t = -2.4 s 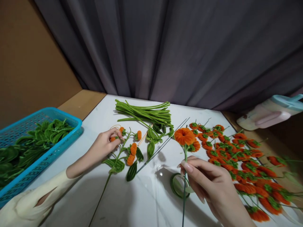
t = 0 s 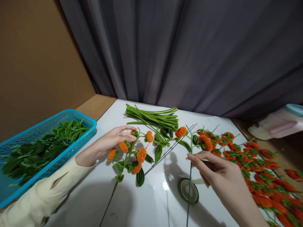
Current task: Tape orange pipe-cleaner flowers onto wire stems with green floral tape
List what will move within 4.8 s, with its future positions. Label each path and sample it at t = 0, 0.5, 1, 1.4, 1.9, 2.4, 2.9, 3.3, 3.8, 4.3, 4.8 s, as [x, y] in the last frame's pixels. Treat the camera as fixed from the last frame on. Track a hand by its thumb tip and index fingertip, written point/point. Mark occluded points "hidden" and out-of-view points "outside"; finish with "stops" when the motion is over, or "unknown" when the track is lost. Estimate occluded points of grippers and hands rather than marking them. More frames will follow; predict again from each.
wire stem with two orange flowers: [191, 155] [191, 155] [190, 157] [191, 160] [191, 166] [198, 170] [192, 166] [196, 169] [200, 171] [209, 176] [201, 176]
leafy sprig with several orange flowers: [127, 158] [126, 158] [130, 153] [142, 159] stops
left hand: [136, 139]/[137, 130] [135, 139]/[136, 131] [138, 132]/[136, 127] [137, 127]/[137, 126] [186, 156]/[184, 150] [191, 154]/[194, 143] [200, 153]/[194, 159] [197, 134]/[197, 156] [196, 168]/[206, 168] [227, 193]/[213, 176] [212, 175]/[205, 171]
right hand: [189, 154]/[192, 166] [188, 155]/[192, 166] [187, 157]/[189, 169] [189, 160]/[191, 173] [190, 170]/[185, 177] [194, 177]/[195, 190] [188, 172]/[186, 181] [193, 174]/[191, 182] [200, 182]/[193, 187] [212, 195]/[198, 196] [200, 184]/[198, 190]

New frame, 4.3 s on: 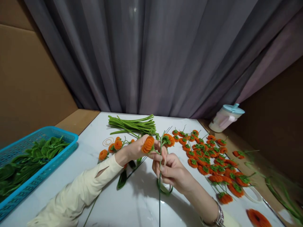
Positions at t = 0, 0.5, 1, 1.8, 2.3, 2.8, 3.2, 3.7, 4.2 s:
wire stem with two orange flowers: [160, 158] [157, 159] [158, 160] [160, 159] [160, 158] [161, 158] [162, 161] stops
left hand: [165, 163]/[167, 159] [161, 156]/[160, 155] [163, 155]/[157, 156] [162, 151]/[163, 155] [162, 149]/[162, 153] [159, 150]/[162, 153] [164, 159]/[163, 165] [168, 156]/[163, 160] [166, 153]/[161, 156]
right hand: [158, 167]/[157, 174] [155, 164]/[157, 171] [159, 164]/[158, 171] [155, 165]/[160, 168] [158, 160]/[158, 164] [157, 165]/[161, 167] [160, 173]/[169, 172] [162, 172]/[168, 172] [161, 167]/[166, 170]

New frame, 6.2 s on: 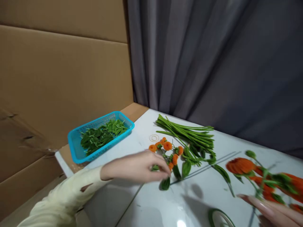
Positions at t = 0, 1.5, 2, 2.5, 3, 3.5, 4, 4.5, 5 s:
wire stem with two orange flowers: hidden hidden [257, 195] [247, 188] [257, 196] [248, 189] [247, 188] [246, 187] [243, 187]
small green pipe-cleaner leaf: [155, 168] [162, 173] hidden hidden hidden hidden hidden hidden hidden
left hand: [164, 169]/[170, 173] [153, 167]/[161, 172] [162, 150]/[166, 153] [173, 163]/[191, 164] [184, 175]/[211, 182] [179, 139]/[178, 138] [170, 143]/[170, 147] [166, 148]/[176, 154] [170, 146]/[174, 150]

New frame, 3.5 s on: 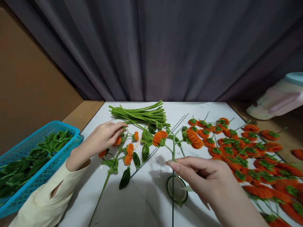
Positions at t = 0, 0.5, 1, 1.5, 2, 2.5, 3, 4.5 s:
wire stem with two orange flowers: [174, 157] [175, 155] [175, 154] [174, 154] [173, 154] [170, 157] [170, 164] [175, 185]
small green pipe-cleaner leaf: hidden hidden hidden hidden hidden [120, 149] [141, 154] hidden
left hand: [124, 129]/[127, 127] [118, 137]/[123, 139] [118, 143]/[132, 142] [123, 138]/[130, 139] [115, 126]/[119, 127] [116, 145]/[122, 142] [136, 172]/[150, 170] [158, 163]/[163, 187]
right hand: [169, 163]/[168, 178] [169, 159]/[168, 172] [168, 159]/[167, 167] [168, 158]/[168, 167] [167, 161]/[167, 169] [164, 161]/[164, 174] [164, 168]/[163, 181] [169, 174]/[195, 204]

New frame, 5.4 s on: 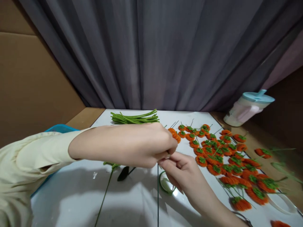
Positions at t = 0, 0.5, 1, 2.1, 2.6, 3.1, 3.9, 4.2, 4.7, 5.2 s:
wire stem with two orange flowers: [159, 163] [157, 151] [157, 148] [157, 150] [156, 151] [156, 157] [158, 165] [157, 165] [157, 162] [157, 163]
right hand: [156, 156]/[160, 168] [153, 154]/[162, 168] [151, 151]/[160, 164] [152, 152]/[156, 163] [151, 153]/[160, 165] [153, 154]/[160, 167] [153, 155]/[165, 170] [153, 155]/[161, 169] [154, 154]/[157, 164] [154, 153]/[158, 165]

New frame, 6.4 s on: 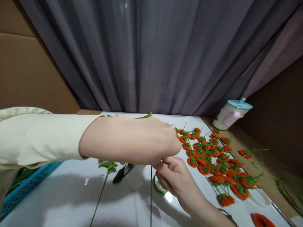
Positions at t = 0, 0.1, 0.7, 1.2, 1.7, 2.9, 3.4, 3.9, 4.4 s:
wire stem with two orange flowers: [151, 168] [152, 173] [152, 206] [152, 218] [154, 171] [153, 162] [153, 161] [151, 165] [153, 164]
small green pipe-cleaner leaf: hidden hidden hidden hidden hidden [149, 165] [154, 157] [155, 160] [157, 162]
left hand: [156, 147]/[149, 155] [157, 148]/[151, 156] [160, 156]/[161, 165] unknown
right hand: [150, 157]/[156, 174] [149, 159]/[161, 178] [154, 170]/[164, 177] [156, 170]/[163, 173] [154, 159]/[156, 167] [148, 168]/[158, 169] [150, 163]/[160, 162] [148, 169]/[147, 181] [148, 167]/[147, 179]

